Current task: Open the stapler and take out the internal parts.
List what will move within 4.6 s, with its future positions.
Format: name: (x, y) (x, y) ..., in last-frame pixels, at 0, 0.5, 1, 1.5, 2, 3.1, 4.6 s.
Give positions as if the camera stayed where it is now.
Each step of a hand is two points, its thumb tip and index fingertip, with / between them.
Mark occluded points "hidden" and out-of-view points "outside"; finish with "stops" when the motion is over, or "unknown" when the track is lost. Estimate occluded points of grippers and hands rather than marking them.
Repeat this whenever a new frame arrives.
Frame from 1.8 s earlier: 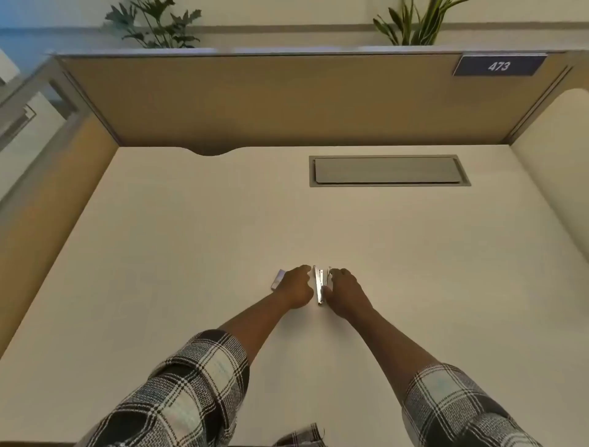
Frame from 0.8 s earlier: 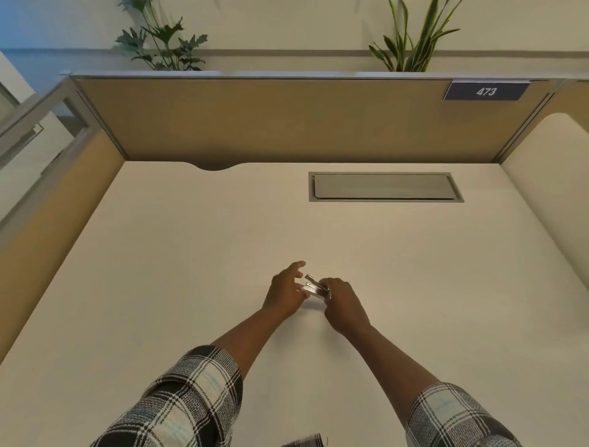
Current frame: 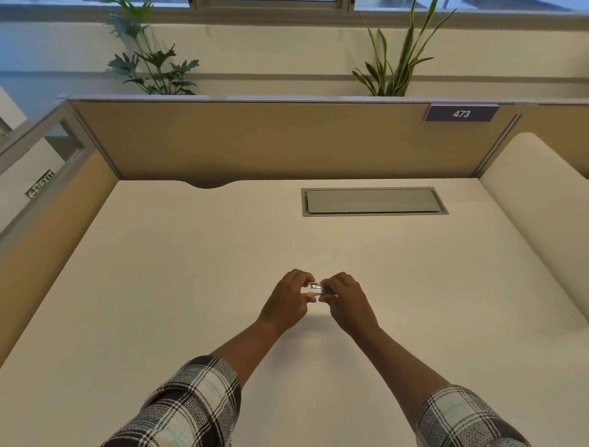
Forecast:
small metal stapler: (317, 290) (317, 290) (321, 287) (321, 291) (315, 291) (314, 282) (311, 279)
left hand: (310, 296)/(311, 282) (305, 297)/(311, 285) (314, 301)/(313, 273) (313, 305)/(315, 276) (303, 299)/(308, 284) (308, 291)/(310, 270) (300, 280)/(316, 282)
right hand: (326, 296)/(322, 287) (326, 298)/(323, 290) (328, 294)/(324, 280) (329, 291)/(317, 289) (321, 299)/(317, 289) (315, 293)/(318, 274) (312, 285)/(313, 293)

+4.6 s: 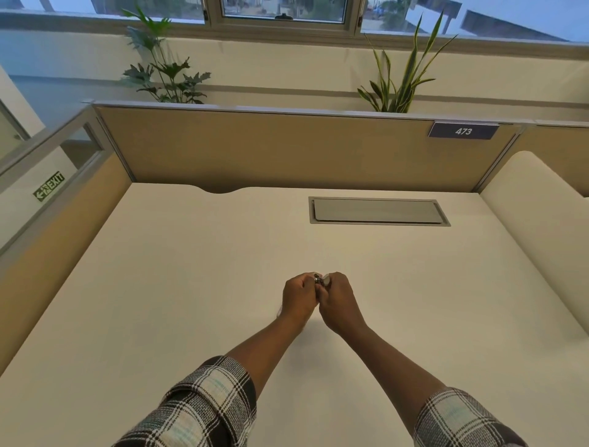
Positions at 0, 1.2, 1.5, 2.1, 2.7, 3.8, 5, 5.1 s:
small metal stapler: (321, 280) (328, 283) (331, 285) (336, 290) (327, 300) (319, 300) (316, 305) (316, 305)
left hand: (311, 282)/(326, 284) (317, 280)/(324, 277) (299, 280)/(307, 275) (322, 302)/(327, 303) (328, 288)/(338, 295) (319, 287)/(328, 291) (321, 299)/(326, 300) (320, 300)/(326, 301)
right hand: (322, 287)/(323, 294) (339, 284)/(337, 285) (355, 288)/(356, 278) (358, 274)/(362, 267) (334, 280)/(333, 278) (331, 281)/(327, 283) (328, 286)/(325, 293) (328, 285)/(327, 293)

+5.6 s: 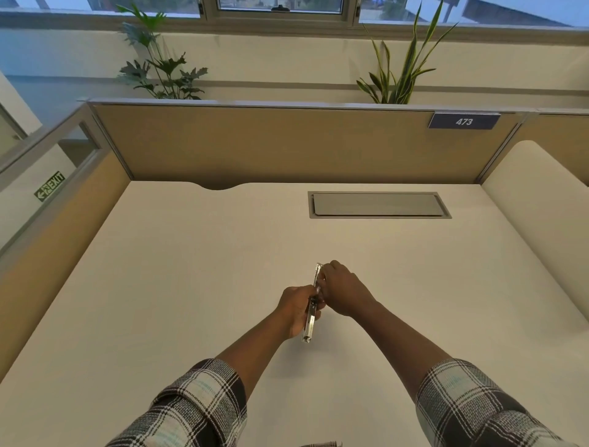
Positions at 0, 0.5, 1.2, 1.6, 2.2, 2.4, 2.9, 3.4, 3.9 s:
small metal stapler: (313, 301) (314, 302) (312, 303) (310, 305) (310, 305) (309, 306) (304, 312) (307, 305) (311, 304)
left hand: (318, 295)/(322, 297) (318, 293)/(324, 295) (317, 292)/(322, 296) (317, 295)/(323, 298) (310, 296)/(320, 298) (310, 295)/(318, 299) (311, 291)/(313, 302) (305, 305)/(310, 297) (314, 303)/(310, 303)
right hand: (321, 278)/(323, 279) (324, 286)/(328, 289) (319, 288)/(315, 288) (318, 293)/(316, 293) (324, 287)/(323, 288) (331, 286)/(323, 281) (332, 296)/(321, 296) (328, 310)/(322, 312) (332, 300)/(330, 300)

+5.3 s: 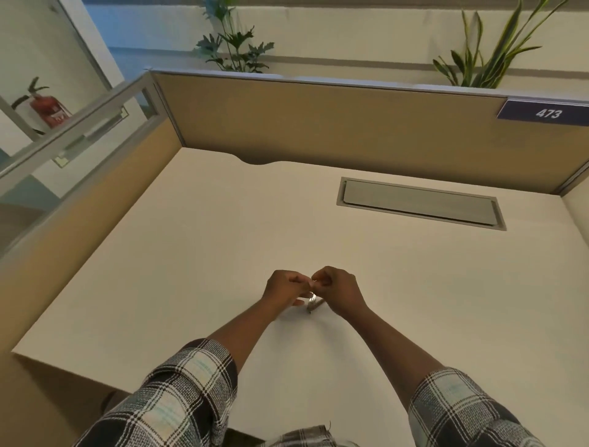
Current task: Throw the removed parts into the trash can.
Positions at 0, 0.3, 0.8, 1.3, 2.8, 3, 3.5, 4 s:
left hand: (312, 285)/(313, 286) (275, 300)/(277, 298) (166, 340)/(166, 337) (64, 391)/(53, 394) (15, 443)/(25, 430) outside/(25, 433) (28, 439)/(34, 434) (92, 425)/(89, 423)
right hand: (312, 286)/(314, 283) (275, 300)/(277, 294) (171, 341)/(174, 337) (62, 391)/(64, 391) (58, 353)/(62, 328) stops

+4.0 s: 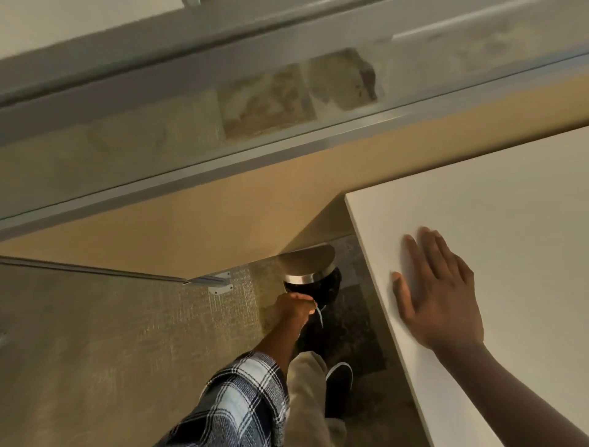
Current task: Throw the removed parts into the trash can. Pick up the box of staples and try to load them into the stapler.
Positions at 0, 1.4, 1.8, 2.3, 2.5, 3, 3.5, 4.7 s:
left hand: (317, 305)/(317, 302) (315, 290)/(301, 262) (389, 293)/(377, 245) outside outside outside outside outside
right hand: (399, 274)/(413, 236) (409, 284)/(428, 242) (480, 329)/(501, 280) outside outside outside outside outside

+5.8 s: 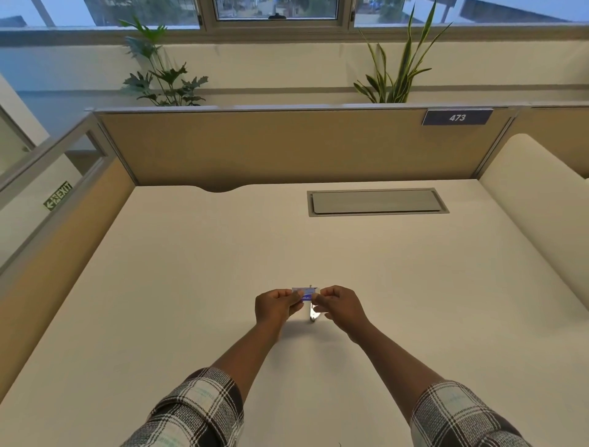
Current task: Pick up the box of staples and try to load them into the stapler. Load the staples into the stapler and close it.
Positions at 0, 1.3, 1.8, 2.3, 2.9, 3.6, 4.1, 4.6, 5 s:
small metal stapler: (314, 312) (314, 312) (314, 312) (314, 312) (314, 312) (314, 312) (314, 312) (314, 312) (321, 301)
small blue and white staple box: (305, 294) (300, 294) (300, 295) (296, 295) (296, 301) (297, 304) (288, 304) (280, 309) (278, 309)
left hand: (303, 293)/(296, 297) (295, 294)/(284, 292) (297, 294)/(287, 290) (288, 296)/(287, 288) (294, 301)/(293, 295) (294, 309)/(300, 295) (286, 304)/(285, 298) (278, 307)/(281, 299) (317, 300)/(309, 298)
right hand: (314, 296)/(319, 300) (317, 295)/(315, 299) (319, 291)/(322, 298) (325, 294)/(315, 290) (312, 298)/(309, 298) (307, 303)/(307, 293) (324, 303)/(316, 296) (334, 313)/(332, 312) (343, 318)/(338, 319)

